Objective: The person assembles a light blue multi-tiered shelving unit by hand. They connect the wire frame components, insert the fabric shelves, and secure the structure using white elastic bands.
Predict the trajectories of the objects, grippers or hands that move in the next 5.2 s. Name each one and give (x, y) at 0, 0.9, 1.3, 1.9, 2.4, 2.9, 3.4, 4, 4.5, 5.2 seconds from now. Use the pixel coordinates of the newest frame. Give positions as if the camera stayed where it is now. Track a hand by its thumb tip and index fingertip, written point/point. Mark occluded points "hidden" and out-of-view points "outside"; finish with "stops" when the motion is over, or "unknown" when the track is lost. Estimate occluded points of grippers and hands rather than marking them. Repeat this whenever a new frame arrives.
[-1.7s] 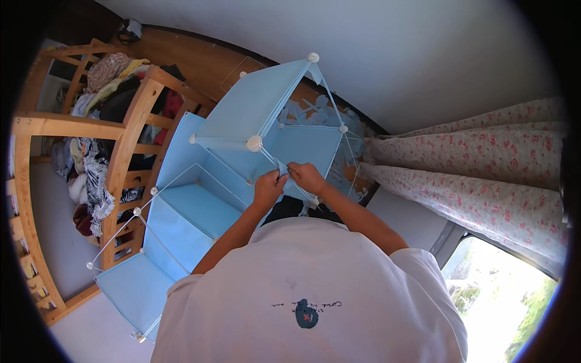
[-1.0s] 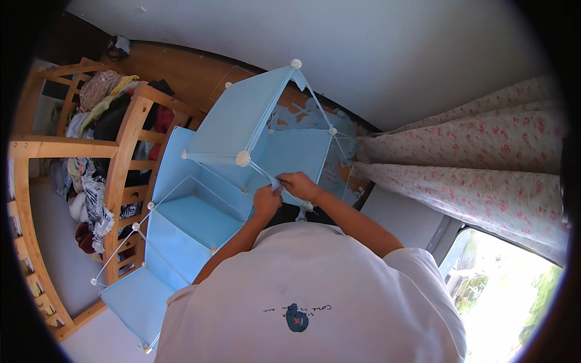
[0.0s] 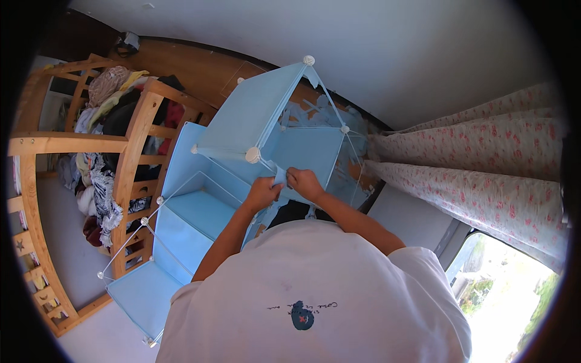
light blue wire-frame shelf cube: (276, 136) (269, 135) (273, 135) (284, 131) (283, 134) (287, 133) (281, 139) (273, 143) (269, 144) (264, 150)
torn light blue fabric scrap: (280, 177) (283, 171) (276, 173) (303, 146) hidden hidden hidden hidden hidden hidden
torn light blue fabric strip: (311, 77) (311, 77) (311, 77) (311, 77) (311, 77) (311, 77) (311, 83) (298, 81) (331, 100) (381, 133)
left hand: (282, 186)/(277, 192) (288, 175)/(277, 186) (281, 179)/(273, 185) (298, 154)/(282, 155) (259, 138)/(270, 148) (259, 149)/(270, 157) (241, 176)/(254, 183) (238, 192)/(251, 197) (229, 196)/(242, 202) (221, 202)/(234, 206)
right hand: (289, 176)/(290, 177) (287, 174)/(285, 182) (281, 171)/(280, 182) (291, 156)/(288, 167) (288, 156)/(286, 168) (323, 148)/(325, 144) (312, 108)/(323, 100) (298, 86)/(303, 86) (343, 97)/(343, 99) (379, 114)/(388, 119)

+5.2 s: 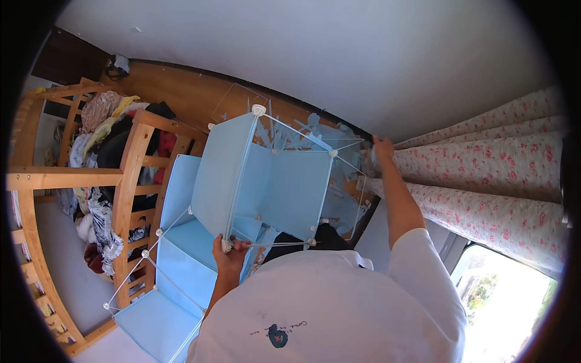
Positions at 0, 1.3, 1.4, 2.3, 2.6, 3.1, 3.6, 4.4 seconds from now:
left hand: (219, 234)/(232, 238) (212, 244)/(225, 247) stops
right hand: (372, 134)/(382, 138) (322, 139)/(324, 145) (323, 148)/(327, 151) (308, 144)/(309, 142) (311, 142)/(310, 145) (327, 139)/(328, 143) (316, 152)/(318, 147) (313, 143)/(314, 148)

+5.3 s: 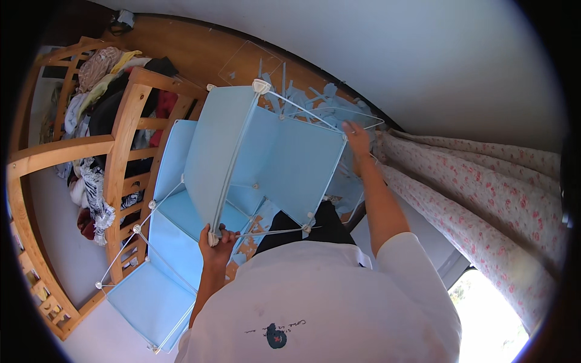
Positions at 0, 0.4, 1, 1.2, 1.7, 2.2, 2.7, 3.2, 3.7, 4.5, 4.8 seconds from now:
right hand: (344, 124)/(345, 123) (331, 132)/(335, 127) (327, 133)/(335, 127) (331, 132)/(336, 130) (331, 125)/(332, 129) (334, 117)/(333, 127) (334, 128)/(331, 131) (334, 127)/(333, 131) (361, 118)/(357, 121) (336, 135)/(343, 134) (341, 135)/(342, 134)

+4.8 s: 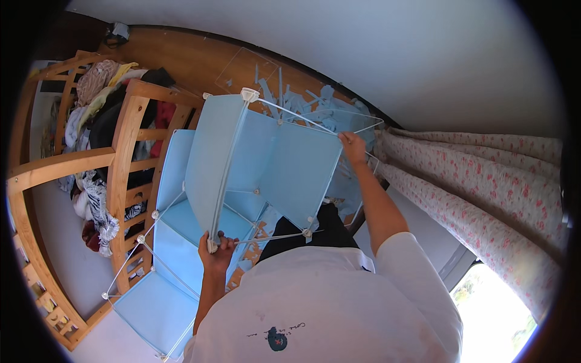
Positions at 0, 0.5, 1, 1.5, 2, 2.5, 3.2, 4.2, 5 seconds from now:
light blue wire-frame shelf cube: (257, 168) (257, 167) (257, 167) (260, 161) (276, 113) (273, 114) (259, 93) (303, 113) (311, 159)
left hand: (206, 232)/(220, 235) (205, 232)/(220, 235) (204, 233)/(219, 235) (206, 225)/(223, 228) (234, 124)/(265, 130) outside/(319, 10) (207, 130)/(205, 126) (252, 178)/(228, 160) (277, 163)/(262, 133)
right hand: (339, 136)/(340, 135) (336, 133)/(335, 135) (357, 126)/(358, 129) (327, 161)/(328, 162) (347, 120)/(356, 109) (356, 74)/(342, 81) (418, 103)/(396, 114) (440, 90)/(428, 93) (297, 94)/(259, 77)

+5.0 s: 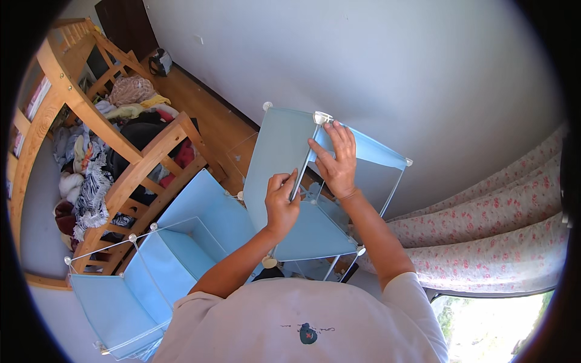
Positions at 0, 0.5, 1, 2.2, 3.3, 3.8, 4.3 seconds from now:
light blue wire-frame shelf cube: (320, 186) (324, 187) (326, 186) (319, 192) (321, 201) (322, 189) (319, 189)
left hand: (297, 192)/(299, 170) (287, 188)/(289, 169) (288, 187)/(291, 167) (271, 189)/(272, 173) (270, 194)/(271, 180) (270, 186)/(272, 171) (265, 184)/(266, 170)
right hand: (321, 155)/(313, 141) (322, 157)/(330, 134) (329, 146)/(336, 121) (391, 165)/(378, 169) (383, 173)/(395, 171) (398, 158)/(398, 157) (397, 160)/(401, 161)

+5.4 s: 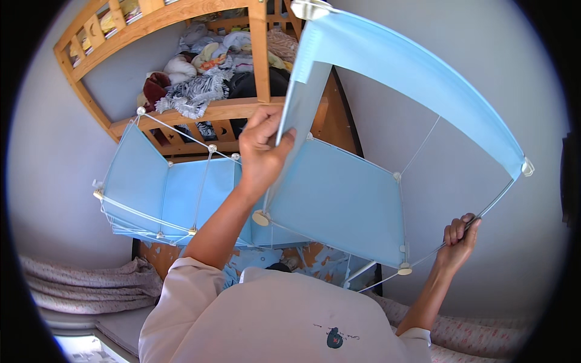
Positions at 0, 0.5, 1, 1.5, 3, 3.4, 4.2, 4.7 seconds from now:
light blue wire-frame shelf cube: (372, 141) (205, 117) (58, 111) (75, 133) (94, 128) (102, 127) stops
left hand: (294, 132)/(295, 113) (111, 135)/(106, 120) unknown
right hand: (482, 220)/(467, 221) (462, 127)/(433, 135) unknown

